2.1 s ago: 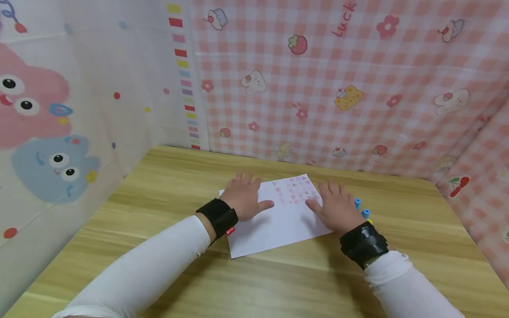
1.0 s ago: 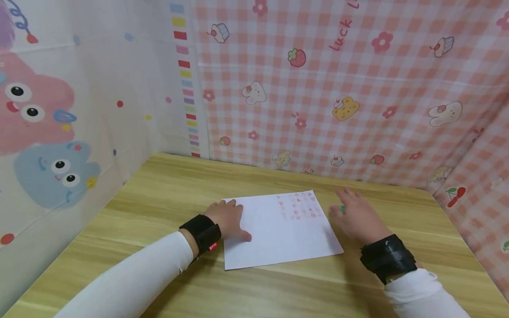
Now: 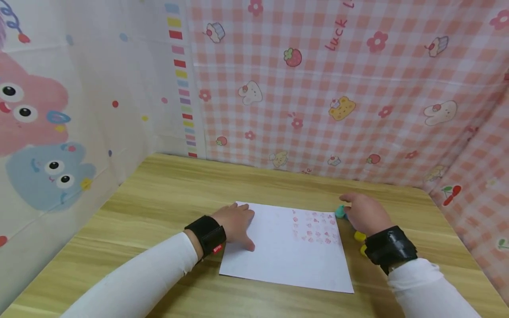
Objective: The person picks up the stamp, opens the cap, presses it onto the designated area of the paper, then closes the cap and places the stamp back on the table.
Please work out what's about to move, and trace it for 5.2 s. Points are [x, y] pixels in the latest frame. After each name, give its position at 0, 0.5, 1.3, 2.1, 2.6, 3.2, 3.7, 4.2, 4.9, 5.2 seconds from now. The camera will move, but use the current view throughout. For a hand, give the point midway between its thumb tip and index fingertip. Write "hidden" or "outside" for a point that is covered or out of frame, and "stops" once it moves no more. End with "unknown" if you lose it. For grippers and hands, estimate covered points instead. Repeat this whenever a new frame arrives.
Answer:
mint green stamp: [340, 211] [339, 210] [338, 204] [277, 210] [268, 204] [263, 198] [293, 187] [286, 202] stops
mint green stamp cap: [340, 216] [338, 215] [336, 208] [272, 211] [264, 204] [261, 199] [250, 195] stops
left hand: [254, 227] [255, 209] [259, 201] [275, 210] [267, 208] [264, 202] [253, 195] stops
right hand: [337, 203] [334, 201] [332, 197] [278, 205] [268, 204] [263, 201] [288, 187] [283, 200] [281, 205] [281, 205]

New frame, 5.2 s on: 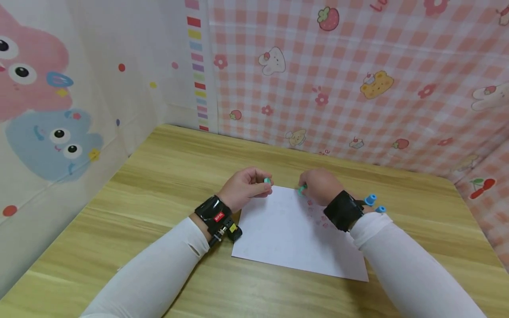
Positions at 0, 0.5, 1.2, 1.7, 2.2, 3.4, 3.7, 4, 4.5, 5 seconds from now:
mint green stamp: [301, 189] [302, 189] [287, 188] [284, 192] [282, 190] [306, 175] [302, 176] stops
mint green stamp cap: [267, 180] [269, 184] [279, 188] [279, 192] [277, 190] [304, 180] [300, 180] stops
left hand: [269, 180] [271, 183] [280, 189] [281, 191] [278, 190] [262, 183] unknown
right hand: [296, 189] [298, 186] [286, 189] [283, 192] [279, 190] [303, 172] [298, 172] [296, 174] [302, 169] [340, 171]

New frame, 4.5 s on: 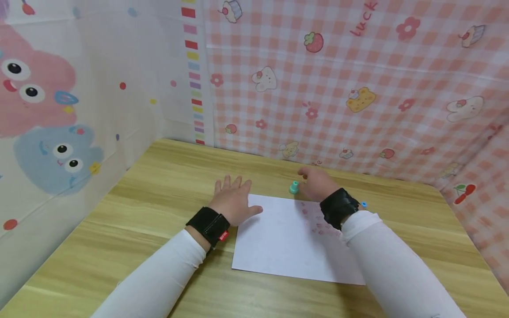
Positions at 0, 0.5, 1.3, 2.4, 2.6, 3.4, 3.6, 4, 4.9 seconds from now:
blue stamp: [363, 205] [363, 205] [362, 208] [358, 199] [353, 197] [315, 194] [306, 196] [286, 201] [281, 207]
blue stamp cap: [358, 211] [358, 211] [360, 212] [356, 203] [351, 200] [311, 196] [302, 197] [282, 201] [278, 206]
right hand: [295, 178] [331, 180] [356, 200] [351, 195] [347, 191] [309, 190] [301, 191] [283, 198] [276, 203]

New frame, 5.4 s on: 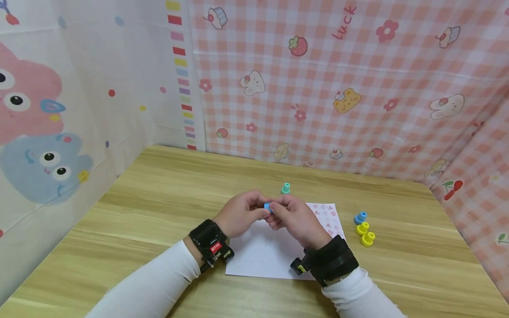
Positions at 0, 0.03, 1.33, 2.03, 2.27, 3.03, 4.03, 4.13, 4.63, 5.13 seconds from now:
blue stamp: [269, 207] [269, 207] [269, 207] [271, 203] [278, 197] [297, 190] [290, 205] stops
blue stamp cap: [266, 207] [266, 206] [267, 206] [265, 202] [262, 198] [257, 193] stops
left hand: [268, 207] [268, 207] [268, 206] [267, 202] [265, 198] [259, 193] stops
right hand: [267, 205] [267, 205] [266, 203] [269, 200] [276, 192] [293, 189] [285, 202] stops

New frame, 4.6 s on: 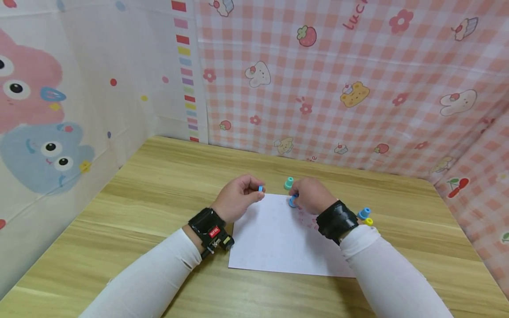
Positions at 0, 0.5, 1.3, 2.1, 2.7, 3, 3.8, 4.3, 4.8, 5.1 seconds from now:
blue stamp: [293, 201] [293, 200] [292, 201] [292, 201] [293, 197] [298, 187] [276, 199] stops
blue stamp cap: [261, 189] [261, 189] [262, 190] [262, 190] [261, 190] [262, 191] [269, 195] stops
left hand: [263, 189] [263, 189] [263, 189] [264, 190] [263, 190] [265, 191] [272, 195] stops
right hand: [288, 199] [287, 199] [288, 199] [288, 199] [289, 195] [294, 186] [276, 198] stops

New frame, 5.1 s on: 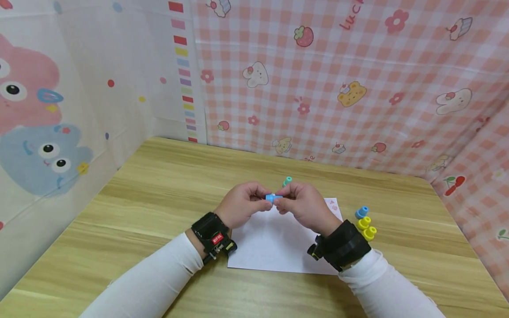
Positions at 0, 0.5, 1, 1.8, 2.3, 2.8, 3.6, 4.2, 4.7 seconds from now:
blue stamp: [273, 198] [274, 198] [274, 198] [302, 180] [299, 183] stops
blue stamp cap: [268, 198] [269, 198] [269, 197] [299, 183] [297, 187] stops
right hand: [272, 199] [273, 200] [273, 198] [297, 177] [295, 178] [295, 180] [293, 177] [314, 182] [330, 193]

